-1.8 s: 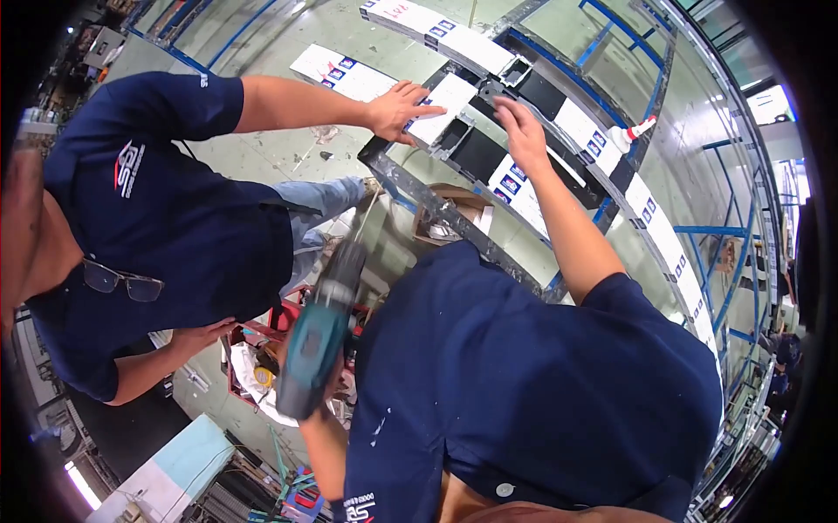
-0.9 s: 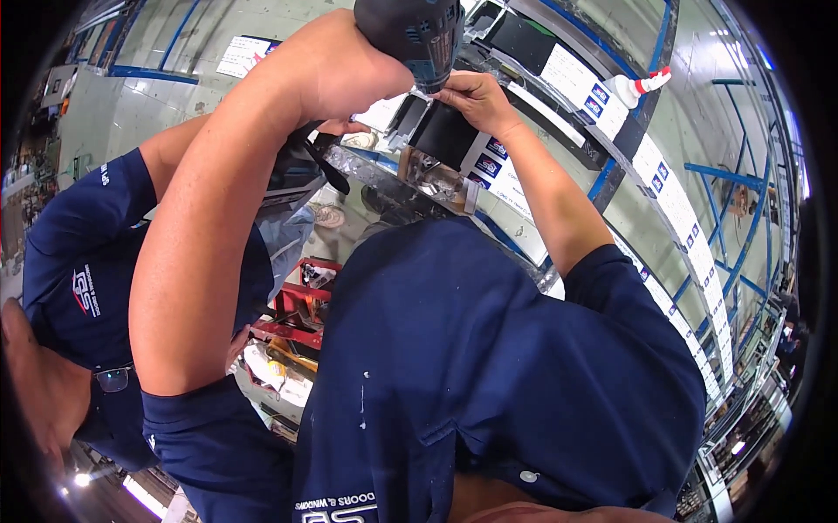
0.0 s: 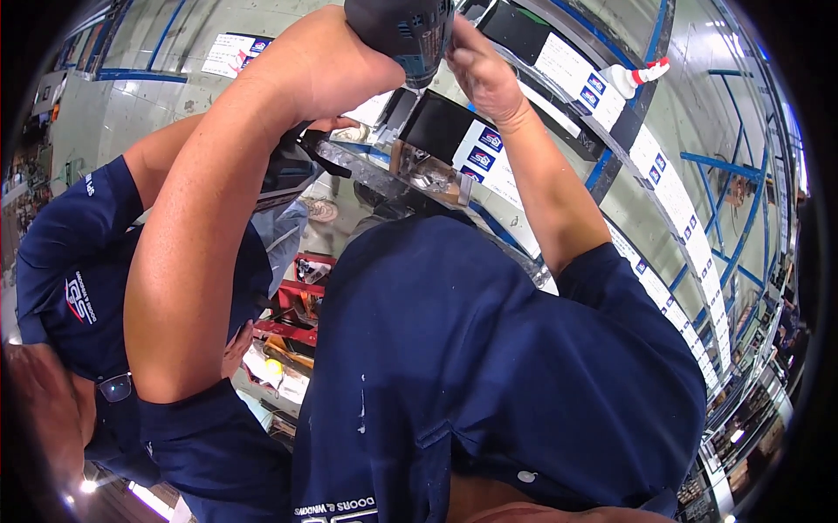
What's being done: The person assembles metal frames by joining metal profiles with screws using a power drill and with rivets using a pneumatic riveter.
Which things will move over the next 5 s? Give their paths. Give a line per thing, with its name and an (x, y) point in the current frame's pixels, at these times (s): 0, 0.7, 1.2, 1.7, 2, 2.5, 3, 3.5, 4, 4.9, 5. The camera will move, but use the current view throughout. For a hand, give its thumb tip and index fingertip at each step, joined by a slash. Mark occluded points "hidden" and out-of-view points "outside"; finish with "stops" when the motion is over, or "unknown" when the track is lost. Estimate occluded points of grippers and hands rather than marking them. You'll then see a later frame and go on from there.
left hand: (401, 83)/(382, 81) (395, 79)/(378, 75) (398, 82)/(377, 80) (397, 81)/(377, 83) (388, 79)/(376, 79) (400, 67)/(386, 65) (418, 47)/(402, 47) (410, 54)/(393, 50) (395, 61)/(384, 55) stops
right hand: (439, 66)/(415, 20) (384, 27)/outside (383, 29)/outside (381, 28)/outside (367, 49)/outside (373, 41)/outside (403, 21)/outside (388, 14)/outside (377, 30)/outside (374, 35)/outside (389, 23)/outside

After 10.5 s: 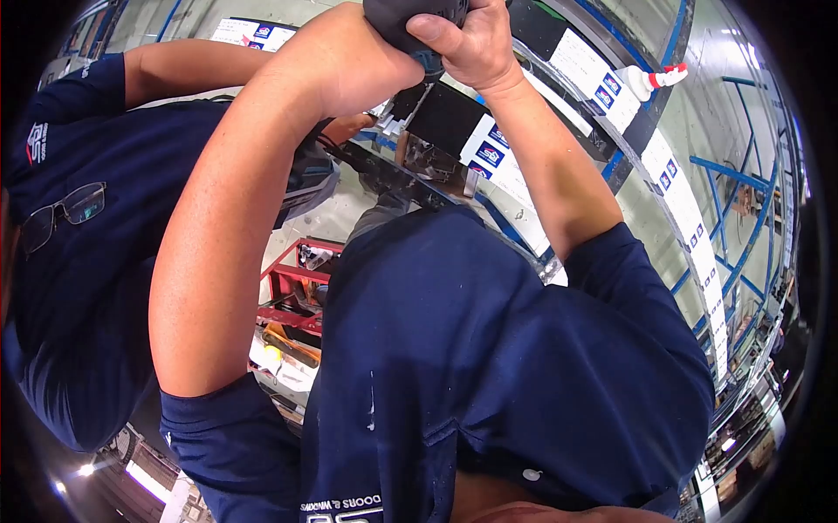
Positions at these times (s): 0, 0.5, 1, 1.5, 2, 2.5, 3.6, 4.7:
teal and black cordless drill: (412, 29) (432, 14) (438, 12) (425, 15) (422, 17) (439, 12) (435, 6) (435, 3)
left hand: (414, 77)/(399, 78) (398, 78)/(400, 69) (399, 70)/(394, 71) (405, 58)/(396, 60) (405, 60)/(392, 59) (397, 62)/(386, 67) (399, 77)/(393, 70) (392, 68)/(380, 74)
right hand: (398, 41)/outside (417, 32)/outside (426, 45)/outside (497, 99)/(425, 6) (437, 58)/outside (437, 37)/outside (445, 48)/outside (451, 43)/outside

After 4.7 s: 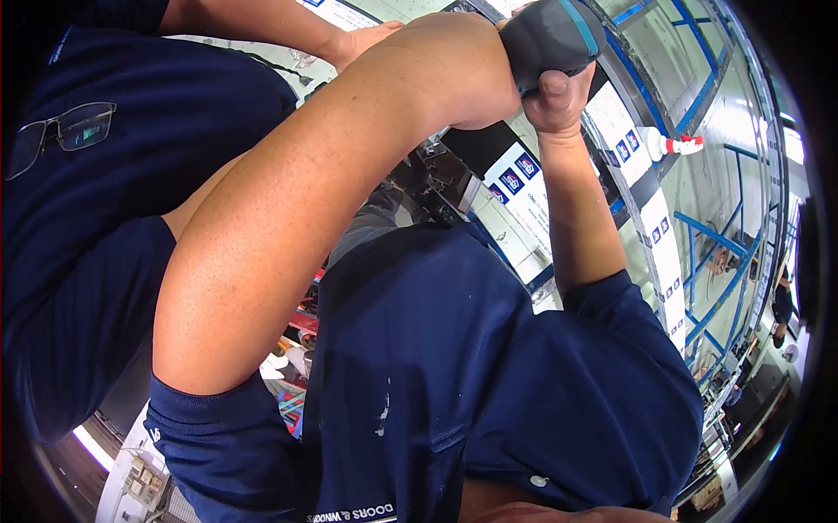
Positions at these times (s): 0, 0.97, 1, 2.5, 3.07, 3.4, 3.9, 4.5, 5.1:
left hand: (490, 88)/(468, 86) (493, 95)/(479, 86) (489, 95)/(475, 86) (498, 97)/(489, 87) (493, 95)/(483, 86) (502, 94)/(482, 93) (490, 93)/(484, 81) stops
right hand: (556, 89)/(529, 15) (555, 92)/(528, 18) (554, 91)/(525, 16) (561, 98)/(539, 21) (560, 95)/(531, 17) (560, 93)/(537, 22) (556, 87)/(536, 24) (562, 97)/(533, 20) (559, 90)/(540, 30)

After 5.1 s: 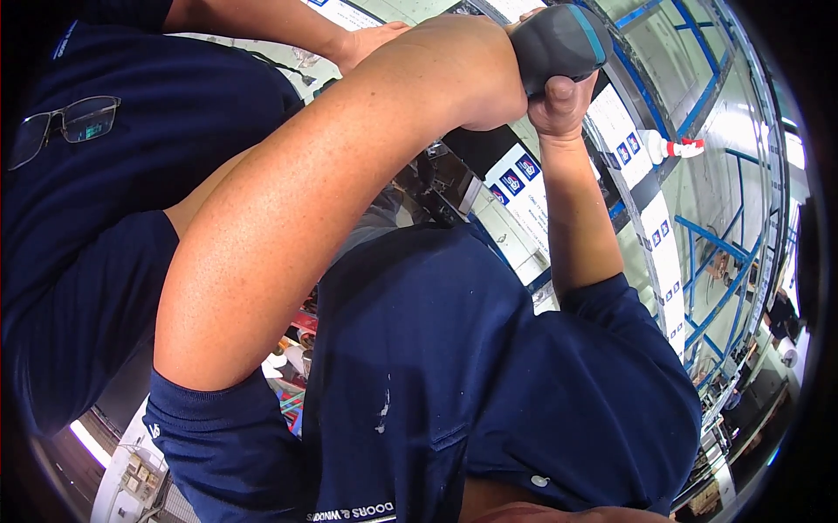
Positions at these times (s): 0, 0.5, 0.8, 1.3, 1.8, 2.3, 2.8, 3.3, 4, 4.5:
teal and black cordless drill: (557, 50) (557, 49) (556, 49) (541, 64) (542, 42) (549, 23) (496, 19) stops
left hand: (493, 95)/(485, 84) (491, 95)/(483, 84) (494, 94)/(482, 84) (483, 105)/(469, 98) (488, 88)/(475, 83) (503, 61)/(479, 50) (492, 68)/(493, 38) (473, 49)/(453, 47) (486, 47)/(462, 43) (489, 44)/(462, 45)
right hand: (557, 87)/(537, 26) (557, 89)/(536, 26) (555, 90)/(535, 25) (542, 96)/(521, 36) (542, 69)/(519, 16) (608, 66)/outside outside (521, 30)/outside (527, 20)/outside unknown

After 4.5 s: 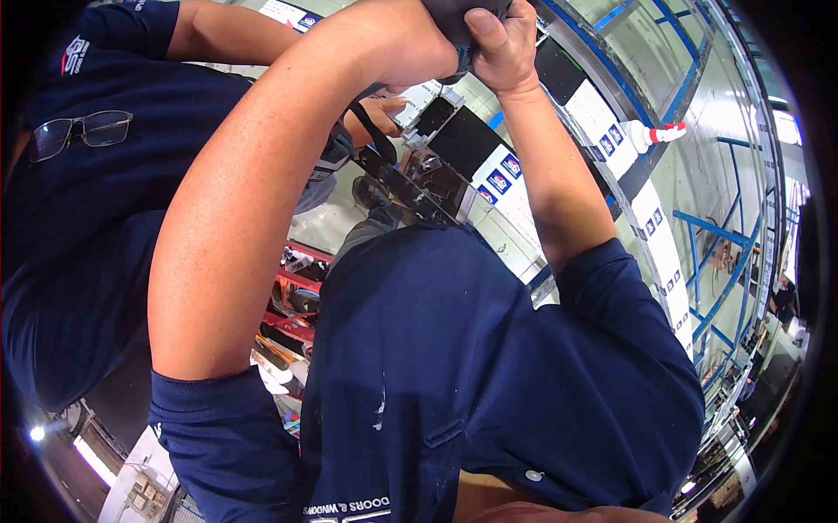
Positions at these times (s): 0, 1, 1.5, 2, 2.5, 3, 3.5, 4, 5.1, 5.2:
left hand: (454, 48)/(433, 52) (451, 51)/(426, 59) (445, 45)/(422, 54) (456, 45)/(428, 53) (462, 46)/(428, 52) (435, 73)/(422, 61) (433, 78)/(421, 64) (432, 81)/(425, 66) (466, 77)/(459, 77) (463, 81)/(452, 88)

